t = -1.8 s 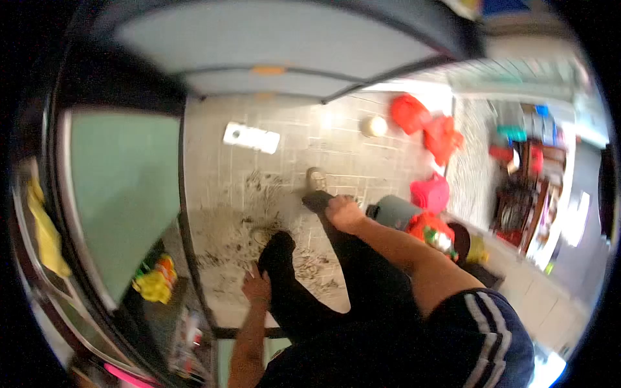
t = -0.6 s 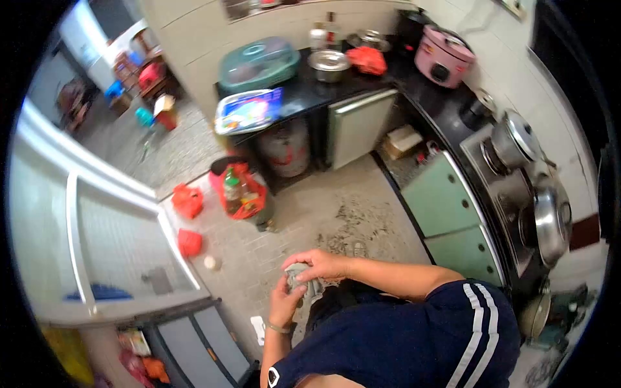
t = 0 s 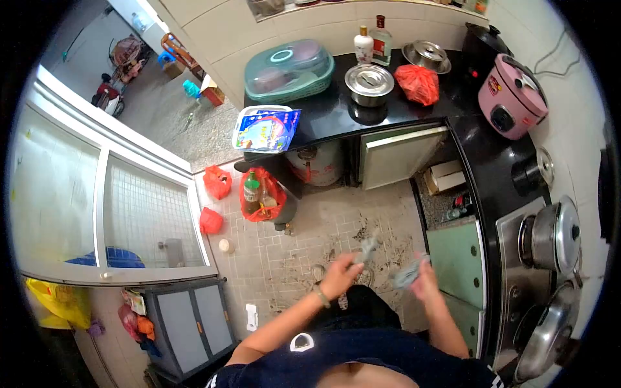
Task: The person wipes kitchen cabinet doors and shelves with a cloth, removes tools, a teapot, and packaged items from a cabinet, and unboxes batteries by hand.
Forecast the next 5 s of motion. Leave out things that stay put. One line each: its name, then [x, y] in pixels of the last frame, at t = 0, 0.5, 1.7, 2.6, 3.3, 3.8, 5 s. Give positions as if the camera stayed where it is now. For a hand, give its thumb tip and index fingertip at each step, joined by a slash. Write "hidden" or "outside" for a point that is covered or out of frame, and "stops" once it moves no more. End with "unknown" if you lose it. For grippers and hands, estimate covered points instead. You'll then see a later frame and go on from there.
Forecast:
grey cleaning cloth: [408, 275] [403, 232] [265, 135] hidden hidden [302, 118] [295, 134]
blue plastic packets: [268, 130] [268, 130] [251, 144] [257, 151] [256, 163] [264, 154] [250, 193]
left hand: [361, 266]/[361, 258] [284, 195]/[288, 198] [233, 147]/[245, 142] [247, 160]/[247, 157] [236, 165]/[243, 163] [247, 155]/[253, 152] [224, 196]/[232, 189]
right hand: [425, 258]/[413, 254] [420, 212]/[412, 213] [255, 158]/[250, 153] [282, 141]/[282, 151] [273, 121]/[273, 113] [276, 121]/[277, 114] [287, 117]/[291, 112]

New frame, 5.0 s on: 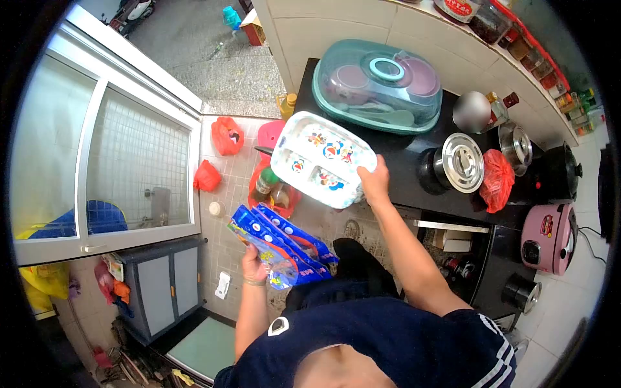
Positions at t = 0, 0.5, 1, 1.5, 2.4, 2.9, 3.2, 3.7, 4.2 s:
grey cleaning cloth: [360, 197] [381, 220] [408, 251] [418, 295] [424, 327] [437, 294] [442, 277] [448, 254] [429, 259]
blue plastic packets: [281, 247] [299, 242] [275, 253] [280, 251] [361, 290] [351, 314] stops
white cartoon-print divided trays: [322, 159] [350, 169] [353, 248] [385, 284] [417, 301] [457, 257] [473, 245] [457, 241] [455, 242]
left hand: [248, 244]/[259, 232] [271, 235]/[283, 221] [245, 244]/[260, 231] [256, 236]/[271, 230] [350, 279]/[352, 275] [350, 309]/[348, 305] [345, 312]/[343, 308] stops
right hand: [360, 168]/[366, 160] [389, 193]/[394, 184] [385, 270]/[385, 267] [412, 291]/[423, 278] [432, 313]/[431, 312] [461, 267]/[463, 268] [473, 253]/[476, 256] [447, 236]/[454, 235] [448, 252]/[443, 249]

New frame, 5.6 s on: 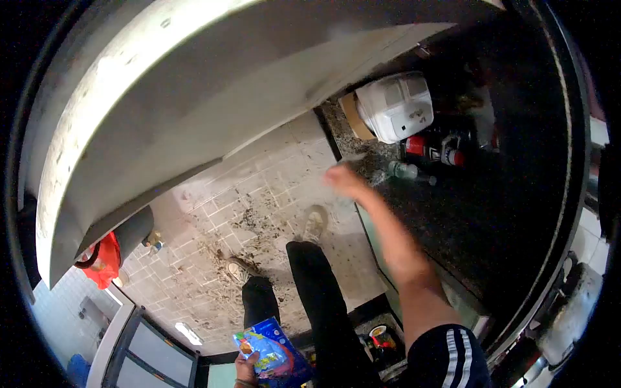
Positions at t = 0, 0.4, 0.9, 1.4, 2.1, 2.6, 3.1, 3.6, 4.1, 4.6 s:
grey cleaning cloth: [355, 167] [380, 174] [409, 123] [406, 143] [408, 140] [406, 143] [414, 118] [399, 139] [306, 232] outside
blue plastic packets: [273, 353] [274, 353] [274, 353] [273, 352] [276, 353] [276, 353] [278, 353] [273, 354] [267, 360] outside
left hand: [256, 355]/[256, 353] [255, 354]/[254, 352] [257, 355]/[257, 351] [255, 354]/[256, 352] [255, 354]/[255, 350] [256, 354]/[253, 347] [257, 353]/[254, 347] [255, 353]/[252, 347] [253, 355]/[250, 348] [232, 376]/[230, 365]
right hand: [323, 177]/[328, 182] [391, 170]/[391, 162] [407, 123]/[406, 114] [416, 131]/[418, 118] [419, 132]/[414, 115] [419, 132]/[415, 115] [421, 108]/[427, 105] [410, 136]/[412, 124] [316, 225]/[316, 213] outside

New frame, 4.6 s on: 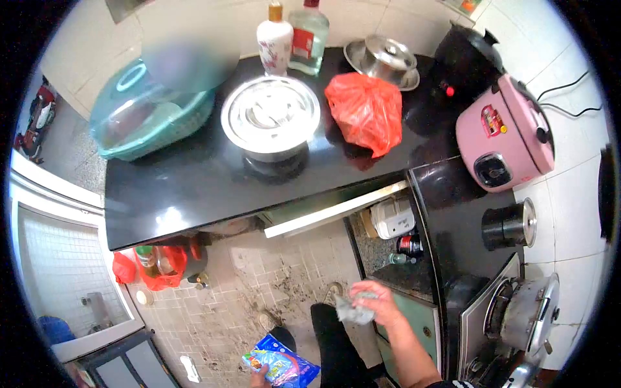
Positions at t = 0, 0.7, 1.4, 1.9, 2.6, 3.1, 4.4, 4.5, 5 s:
grey cleaning cloth: [354, 309] [340, 297] [357, 307] [363, 310] [387, 239] [365, 283] hidden hidden hidden
blue plastic packets: [281, 364] outside [253, 370] [365, 277] [395, 217] stops
small filled red plastic bag: [366, 112] [366, 112] [366, 112] [366, 112] [366, 112] [366, 112] [394, 138] [404, 201] [328, 340]
left hand: [268, 363]/[266, 358] outside/[211, 387] [230, 366]/[215, 343] [177, 208]/[172, 196] [168, 212]/[166, 196] [181, 213]/[174, 188] [183, 185]/[168, 171] [183, 183]/[169, 169] [189, 185]/[176, 172]
right hand: [358, 302]/[354, 287] [322, 264]/[318, 254] [282, 381]/[278, 360] [370, 287]/[371, 284] [394, 219]/[393, 220] [366, 270]/[367, 261] [414, 147]/[420, 139] [424, 203]/[429, 194] [340, 340]/[344, 331]

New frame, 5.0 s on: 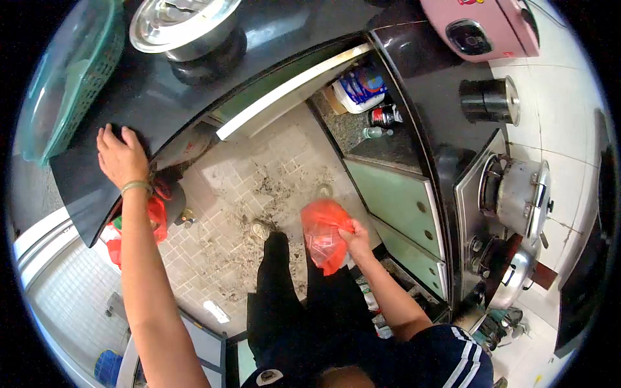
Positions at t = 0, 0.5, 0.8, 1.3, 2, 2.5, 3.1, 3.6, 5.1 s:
grey cleaning cloth: hidden hidden [350, 152] [347, 143] [357, 123] [356, 124] [342, 149] [373, 103] [329, 154]
small filled red plastic bag: [326, 234] [336, 155] [351, 134] [352, 125] stops
left hand: [123, 127]/[106, 123] [107, 140]/[99, 132] [93, 160]/[85, 147] [131, 138]/[116, 128] [133, 139]/[120, 132] [131, 131]/[118, 126] [263, 186]/[254, 174] [350, 109]/[355, 102] [301, 123]/[302, 117]
right hand: [338, 230]/[339, 220] [344, 155]/[345, 151] [361, 141]/[364, 137] [356, 130]/[362, 128] [365, 114]/[368, 115] [362, 109]/[363, 108] [352, 144]/[355, 144] [371, 100]/[377, 99] [334, 151]/[333, 143]

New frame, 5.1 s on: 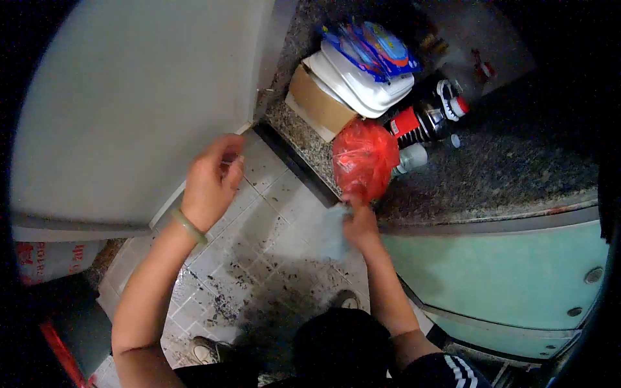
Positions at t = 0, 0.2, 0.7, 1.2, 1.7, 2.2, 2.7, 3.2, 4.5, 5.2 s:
grey cleaning cloth: [335, 231] [337, 199] [337, 243] [289, 315] [289, 307] [288, 298] [288, 287] hidden [410, 305] [341, 259]
green cabinet door with stained edge: [136, 112] [136, 112] [136, 112] [110, 67] [90, 40] [463, 69] [456, 55] [456, 55] hidden hidden
green cabinet door with silver trim: hidden hidden hidden hidden hidden [88, 26] [88, 26] [88, 26] outside hidden
left hand: [239, 161]/[240, 144] [244, 164]/[244, 149] [222, 248]/[222, 238] [121, 228]/[106, 208] [233, 318]/[226, 297] [365, 264]/[376, 213] [277, 224]/[279, 189] [121, 262]/[91, 237] [389, 241]/[431, 200] unknown
right hand: [344, 219]/[337, 202] [349, 190]/[347, 173] [332, 228]/[321, 216] [290, 309]/[274, 310] [301, 315]/[291, 313] [301, 324]/[291, 322] [292, 276]/[287, 263] unknown

